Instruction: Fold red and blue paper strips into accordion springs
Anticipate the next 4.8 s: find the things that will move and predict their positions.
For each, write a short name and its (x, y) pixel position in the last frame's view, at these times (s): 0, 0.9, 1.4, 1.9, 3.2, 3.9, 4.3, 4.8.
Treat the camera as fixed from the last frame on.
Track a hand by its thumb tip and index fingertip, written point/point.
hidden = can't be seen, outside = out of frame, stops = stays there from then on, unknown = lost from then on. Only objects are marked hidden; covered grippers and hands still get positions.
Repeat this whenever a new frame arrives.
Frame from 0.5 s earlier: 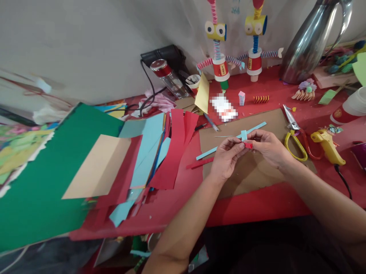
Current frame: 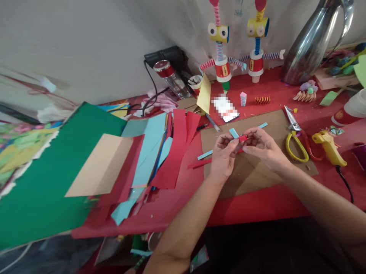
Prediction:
left hand: (239, 139)/(232, 139) (240, 142)/(235, 143) (240, 141)/(235, 142) (238, 141)/(236, 142) (239, 140)/(235, 138) (240, 141)/(236, 140) (239, 141)/(236, 143) (242, 142)/(238, 144)

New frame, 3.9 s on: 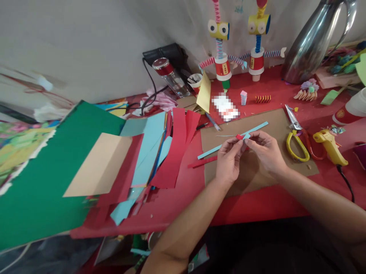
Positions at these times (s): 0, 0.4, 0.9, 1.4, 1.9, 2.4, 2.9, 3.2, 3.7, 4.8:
red and blue folded paper spring: (243, 138) (243, 140) (243, 140) (243, 140) (242, 138) (240, 139) (242, 140) (241, 138) (245, 143) (242, 147)
right hand: (244, 139)/(247, 139) (245, 140)/(246, 139) (242, 144)/(246, 141) (244, 141)/(241, 139) (243, 143)/(243, 137) (246, 143)/(242, 140) (246, 145)/(240, 137) (242, 149)/(237, 136) (242, 145)/(238, 146) (248, 146)/(237, 144)

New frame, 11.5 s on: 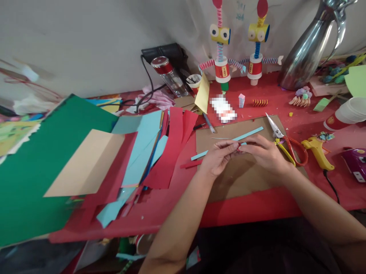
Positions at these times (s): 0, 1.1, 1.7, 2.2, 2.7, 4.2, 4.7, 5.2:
yellow hot glue gun: (317, 151) (317, 151) (316, 148) (313, 152) (277, 161) (277, 160) (277, 161) (295, 155)
right hand: (249, 151)/(237, 151) (246, 152)/(241, 139) (313, 154)/(317, 148) (303, 161)/(297, 165) (266, 171)/(266, 176) (269, 169)/(269, 166) (267, 167)/(268, 165) (282, 160)/(282, 161)

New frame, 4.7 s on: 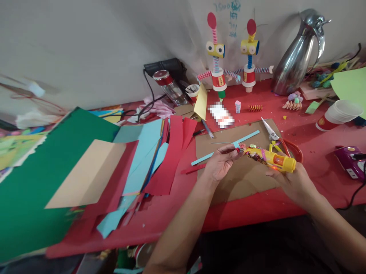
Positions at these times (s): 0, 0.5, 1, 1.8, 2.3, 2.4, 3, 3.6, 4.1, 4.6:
red and blue folded paper spring: (238, 148) (239, 147) (238, 146) (234, 141) (233, 144) (234, 146) (243, 158) (243, 169) (243, 168) (243, 163)
yellow hot glue gun: (272, 160) (287, 154) (308, 143) (312, 148) stops
left hand: (238, 151)/(236, 146) (237, 149)/(234, 146) (237, 148)/(231, 143) (232, 144)/(226, 140) (232, 145)/(230, 137) (233, 146)/(232, 137) (241, 157)/(244, 145) (241, 166)/(248, 150) (241, 165)/(248, 148) (241, 161)/(246, 146)
right hand: (263, 167)/(264, 165) (276, 159)/(277, 160) (308, 147)/(311, 144) (238, 169)/(233, 172) (262, 145)/(264, 134) (253, 150)/(255, 132) (249, 163)/(237, 151) (248, 165)/(242, 166) (249, 166)/(244, 166) (254, 162)/(242, 161)

